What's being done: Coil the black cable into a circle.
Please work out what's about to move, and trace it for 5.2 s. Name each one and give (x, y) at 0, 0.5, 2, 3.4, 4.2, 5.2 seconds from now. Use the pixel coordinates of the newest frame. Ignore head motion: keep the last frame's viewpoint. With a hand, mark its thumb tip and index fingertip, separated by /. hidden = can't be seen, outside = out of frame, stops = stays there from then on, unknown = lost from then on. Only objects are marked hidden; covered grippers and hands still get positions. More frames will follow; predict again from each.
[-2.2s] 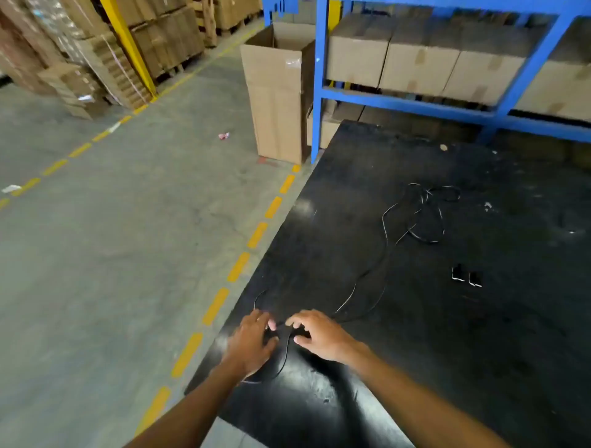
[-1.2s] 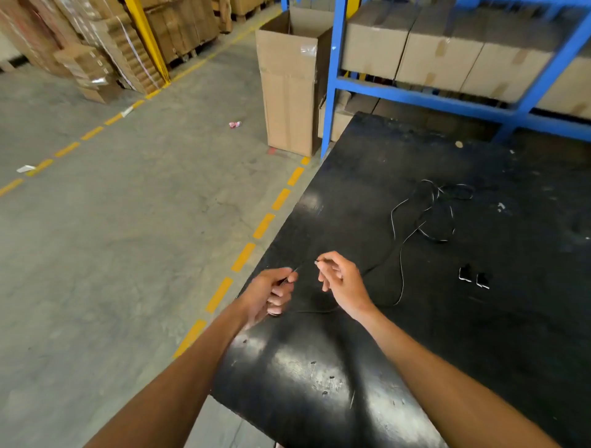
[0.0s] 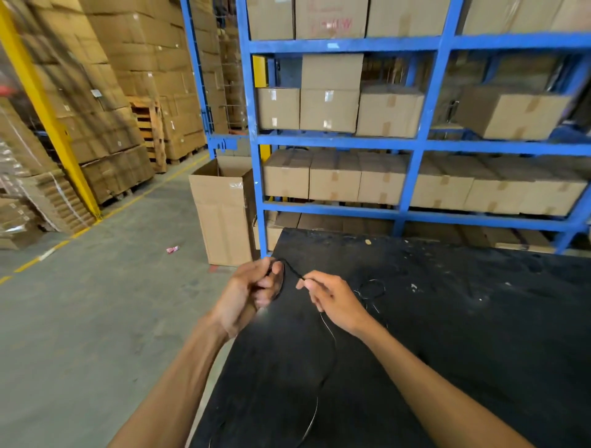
black cable: (319, 319) (310, 310) (269, 241) (286, 224) (286, 200) (276, 175)
left hand: (272, 261)/(280, 273) (271, 248)/(286, 251) (237, 171)/(258, 169) (272, 206)/(283, 231) (265, 172)/(284, 189) (254, 137)/(273, 149)
right hand: (308, 279)/(299, 288) (286, 279)/(283, 291) (269, 274)/(264, 297) (311, 199)/(305, 220) (305, 196)/(296, 219) (307, 246)/(301, 269)

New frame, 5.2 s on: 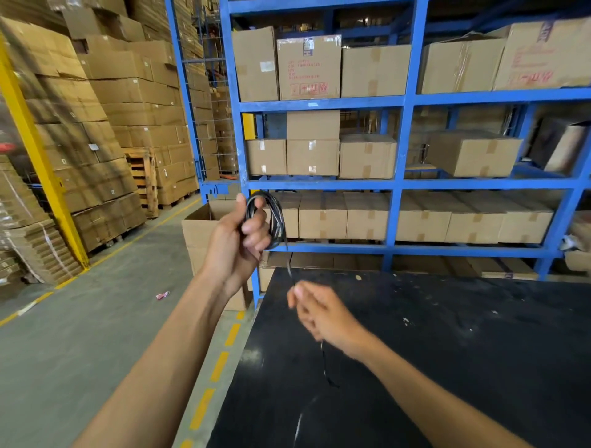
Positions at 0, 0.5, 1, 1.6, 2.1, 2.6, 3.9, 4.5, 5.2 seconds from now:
black cable: (266, 222) (288, 258) (271, 220) (272, 228) (287, 272) (282, 244) (338, 268) (311, 232) (319, 224)
left hand: (247, 196)/(263, 205) (287, 244)/(300, 263) (280, 226)/(289, 226) (262, 209)/(286, 211) (281, 248)/(291, 272) (290, 246)/(286, 266) (333, 242)/(343, 263) (281, 204)/(298, 228) (298, 219)/(323, 233)
right hand: (296, 286)/(291, 308) (320, 231)/(315, 252) (279, 295)/(279, 322) (287, 293)/(288, 322) (313, 237)/(311, 258) (301, 265)/(298, 291) (356, 236)/(351, 248) (327, 259)/(321, 256) (340, 228)/(343, 236)

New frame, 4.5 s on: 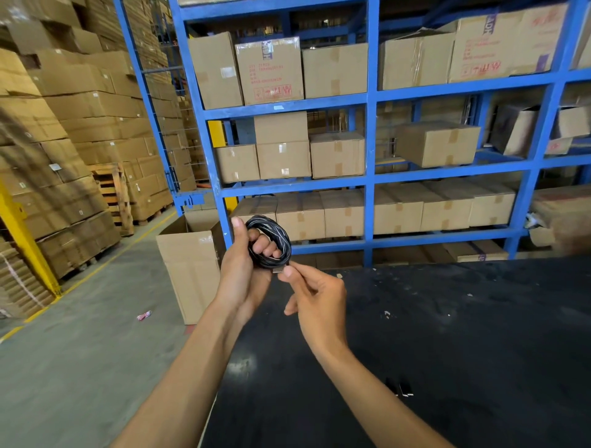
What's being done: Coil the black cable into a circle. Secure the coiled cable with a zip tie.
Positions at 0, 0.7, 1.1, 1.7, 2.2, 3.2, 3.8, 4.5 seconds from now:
black cable: (267, 242) (275, 233) (290, 238) (311, 261) (327, 275) (368, 321) (354, 343) (347, 330)
black and white tie strap: (406, 388) (406, 388) (406, 388) (406, 388) (406, 388) (406, 388) (383, 353) (351, 306)
left hand: (233, 216)/(253, 239) (252, 230)/(280, 241) (272, 220)/(293, 224) (303, 238)/(310, 250) (324, 253)/(324, 267) (362, 299)/(368, 315) (346, 326)/(350, 339) (340, 306)/(340, 324)
right hand: (287, 268)/(278, 266) (298, 234)/(301, 242) (303, 220)/(310, 224) (322, 247)/(320, 235) (338, 263)/(334, 242) (379, 313)/(376, 300) (400, 385)/(381, 376) (350, 304)/(349, 297)

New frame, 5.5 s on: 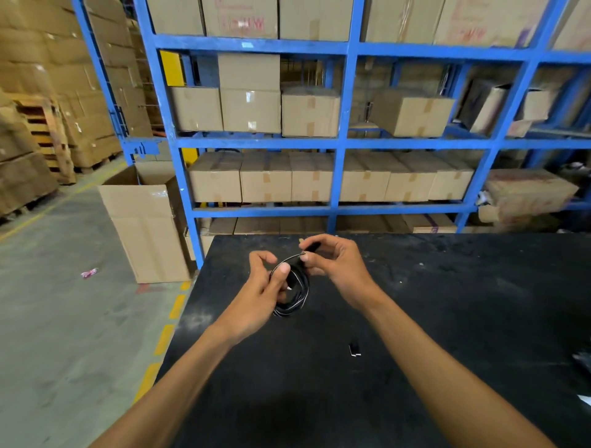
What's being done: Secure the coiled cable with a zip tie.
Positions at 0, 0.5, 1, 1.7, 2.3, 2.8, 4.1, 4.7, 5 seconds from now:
black cable: (290, 287) (288, 285) (288, 281) (283, 274) (293, 277) (300, 278) (333, 308) (339, 340) (330, 340)
black and white tie strap: (305, 257) (298, 253) (298, 248) (281, 260) (293, 260) (306, 257) (317, 302) (333, 352) (328, 352)
left hand: (287, 266)/(281, 267) (287, 261)/(283, 266) (282, 251)/(280, 261) (277, 237)/(277, 253) (286, 239)/(287, 254) (297, 249)/(301, 256) (325, 301)/(327, 298) (336, 331)/(335, 328) (327, 332)/(327, 331)
right hand: (299, 256)/(299, 247) (295, 253)/(288, 243) (294, 243)/(291, 239) (283, 258)/(283, 239) (297, 267)/(296, 256) (307, 248)/(308, 252) (334, 302)/(347, 280) (346, 331)/(346, 321) (369, 347)/(357, 335)

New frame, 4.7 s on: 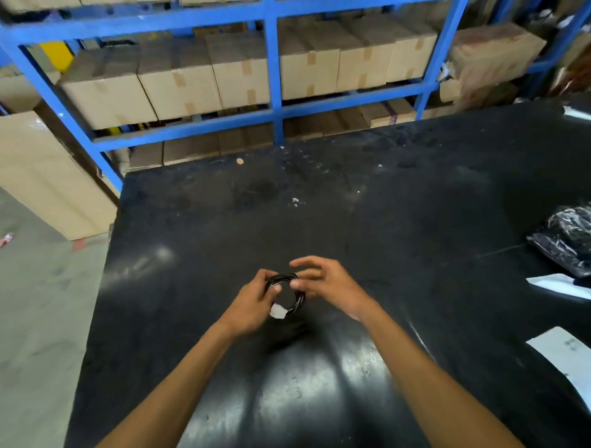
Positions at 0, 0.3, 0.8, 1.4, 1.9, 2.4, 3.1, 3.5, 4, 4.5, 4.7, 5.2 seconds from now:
black cable: (284, 295) (276, 293) (276, 288) (250, 270) (241, 282) (228, 288) (207, 288) (201, 293) (213, 298) (198, 326) (202, 322) (211, 342)
black and white tie strap: (278, 311) (274, 309) (276, 303) (248, 289) (245, 305) (231, 311) (209, 314) (207, 318) (224, 322) (204, 346) (209, 340) (216, 358)
black and white tie strap: (312, 283) (314, 279) (297, 271) (257, 258) (240, 267) (229, 270) (213, 274) (209, 274) (219, 275) (203, 305) (207, 302) (216, 325)
left hand: (279, 285)/(279, 279) (271, 285)/(271, 282) (269, 276)/(276, 271) (232, 251)/(245, 247) (222, 265)/(235, 257) (213, 260)/(227, 255) (192, 268)/(203, 256) (187, 274)/(198, 263) (198, 285)/(205, 271) (184, 312)/(190, 301) (185, 314)/(189, 304) (196, 348)/(194, 335)
right hand: (292, 283)/(291, 268) (327, 280)/(312, 269) (308, 269)/(302, 261) (271, 251)/(264, 244) (257, 248)/(250, 243) (237, 275)/(240, 261) (228, 264)/(239, 273) (237, 265)/(240, 279) (247, 261)/(243, 279) (213, 298)/(216, 285) (224, 309)/(221, 304) (228, 339)/(230, 330)

